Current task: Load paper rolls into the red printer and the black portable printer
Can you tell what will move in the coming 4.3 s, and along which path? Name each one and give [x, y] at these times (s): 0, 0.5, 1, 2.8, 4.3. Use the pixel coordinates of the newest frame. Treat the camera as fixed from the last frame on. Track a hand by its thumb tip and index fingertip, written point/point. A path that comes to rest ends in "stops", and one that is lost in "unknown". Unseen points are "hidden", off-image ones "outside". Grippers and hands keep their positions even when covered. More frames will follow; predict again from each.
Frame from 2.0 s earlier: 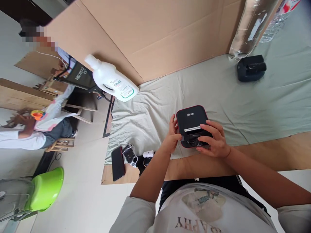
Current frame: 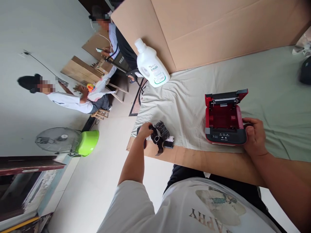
red printer with black lid: [225, 123] [223, 121] [224, 123] [221, 125] [165, 84]
black roll with long loose tail: [151, 129] [206, 144] [234, 123] hidden hidden
left hand: [150, 131]/[152, 125] [191, 150]/[201, 141] [222, 123]/[224, 119] unknown
right hand: [249, 127]/[243, 121] [249, 126]/[242, 120] [249, 125]/[243, 120] [243, 123]/[236, 123] [223, 132]/[221, 130]

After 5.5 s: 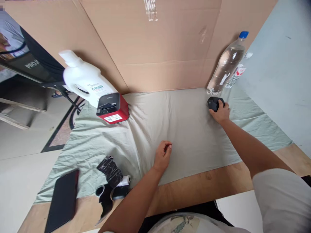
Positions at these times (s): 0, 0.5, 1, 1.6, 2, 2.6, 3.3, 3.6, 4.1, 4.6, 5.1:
black portable printer: [216, 104] [162, 145] [170, 146] [173, 145] [177, 148] [178, 152] [180, 155] [180, 156] [179, 157] [181, 158] [178, 155]
slim glossy black roll: hidden hidden hidden hidden [178, 146] [178, 146] [178, 146] [178, 147] [179, 147] [180, 151] [87, 195]
left hand: [170, 145]/[171, 145] [163, 144]/[153, 132] unknown
right hand: [209, 111]/[219, 101] [166, 164]/[169, 142] [170, 149]/[176, 130] [176, 147]/[177, 128] [184, 131]/[183, 134] [182, 131]/[183, 136] [181, 132]/[180, 135] [181, 133]/[182, 138] [180, 134]/[180, 138] [178, 136]/[180, 138] [178, 136]/[180, 139]

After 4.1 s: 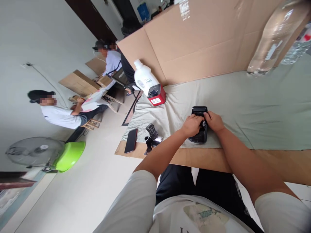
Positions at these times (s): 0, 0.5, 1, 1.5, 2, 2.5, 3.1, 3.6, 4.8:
white roll with black tail: [158, 140] [158, 140] [158, 140] [158, 140] [165, 141] [201, 127] [201, 128] [196, 127] hidden
slim glossy black roll: [201, 123] [202, 126] [141, 134] [143, 138] [142, 141] stops
left hand: [200, 126]/[204, 121] [200, 126]/[205, 121] [142, 135]/[143, 129] [139, 141]/[142, 131] [163, 143]/[168, 140] [200, 130]/[201, 124] [203, 128]/[203, 126] [189, 115]/[187, 109] [195, 125]/[199, 124]
right hand: [204, 112]/[205, 118] [203, 115]/[205, 119] [202, 115]/[205, 120] [203, 115]/[205, 119] [204, 115]/[205, 118] [203, 115]/[203, 118] [203, 115]/[203, 118] [202, 134]/[199, 130] [197, 135]/[200, 135]

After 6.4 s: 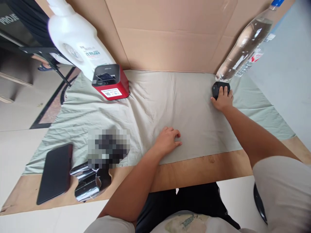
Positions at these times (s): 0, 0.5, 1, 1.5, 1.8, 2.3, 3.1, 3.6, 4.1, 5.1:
red printer with black lid: [110, 82] [110, 82] [139, 99] [178, 122] [186, 132] [188, 132] [191, 133] [191, 133] [187, 131] [186, 131]
black roll with long loose tail: hidden hidden hidden hidden hidden hidden [190, 133] [186, 128] [173, 135] [91, 157]
left hand: [180, 143]/[179, 138] [154, 106]/[149, 98] unknown
right hand: [210, 98]/[221, 88] [189, 130]/[192, 120] [189, 130]/[192, 120] [198, 108]/[189, 101] [201, 112]/[187, 113] [195, 150]/[194, 144] [211, 142]/[202, 129] [209, 133]/[200, 126] [207, 132]/[198, 125] [204, 130]/[197, 125]

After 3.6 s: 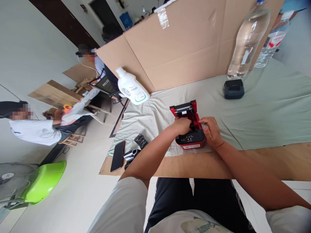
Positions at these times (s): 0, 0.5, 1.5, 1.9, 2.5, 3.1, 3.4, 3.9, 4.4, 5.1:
red printer with black lid: [190, 128] [189, 128] [189, 128] [187, 128] [188, 129] [188, 127] [188, 129] [189, 129] [187, 134] [142, 104]
black roll with long loose tail: [190, 126] [172, 128] [129, 143] stops
black roll with white-streaked tail: [141, 140] [141, 140] [143, 143] [159, 139] [189, 127] [189, 127] hidden hidden hidden hidden
left hand: [190, 129]/[190, 127] [171, 128]/[170, 121] [141, 140]/[143, 135] [159, 142]/[162, 134] [189, 129]/[190, 124] [178, 112]/[178, 106] [177, 137]/[182, 128] [177, 140]/[175, 128] [174, 143]/[175, 130] [132, 103]/[137, 103]
right hand: [204, 127]/[198, 122] [205, 127]/[200, 122] [203, 125]/[200, 123] [203, 124]/[199, 123] [203, 124]/[200, 122] [189, 145]/[192, 140] [188, 146]/[190, 131] [196, 140]/[196, 124] [197, 127]/[192, 126] [190, 139]/[188, 131]

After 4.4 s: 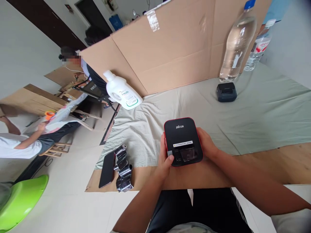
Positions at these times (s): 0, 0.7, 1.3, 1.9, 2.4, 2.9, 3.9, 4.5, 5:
red printer with black lid: [183, 141] [135, 109] stops
black portable printer: [226, 92] [226, 92] [226, 92] [223, 90] [183, 117] [181, 133] [182, 134] [184, 141] [184, 141]
left hand: [170, 153]/[171, 138] [124, 109]/[129, 109] [170, 127]/[175, 129] [179, 133]/[181, 134] [170, 126]/[174, 121] [171, 126]/[174, 120] [175, 130]/[177, 125] [175, 131]/[175, 133] [181, 143]/[187, 139]
right hand: [193, 134]/[188, 132] [186, 146]/[184, 137] [188, 151]/[186, 140] [212, 95]/[229, 85] [180, 130]/[186, 110] [178, 135]/[187, 115] [186, 129]/[186, 118] [186, 123]/[191, 131] [186, 124]/[189, 130]

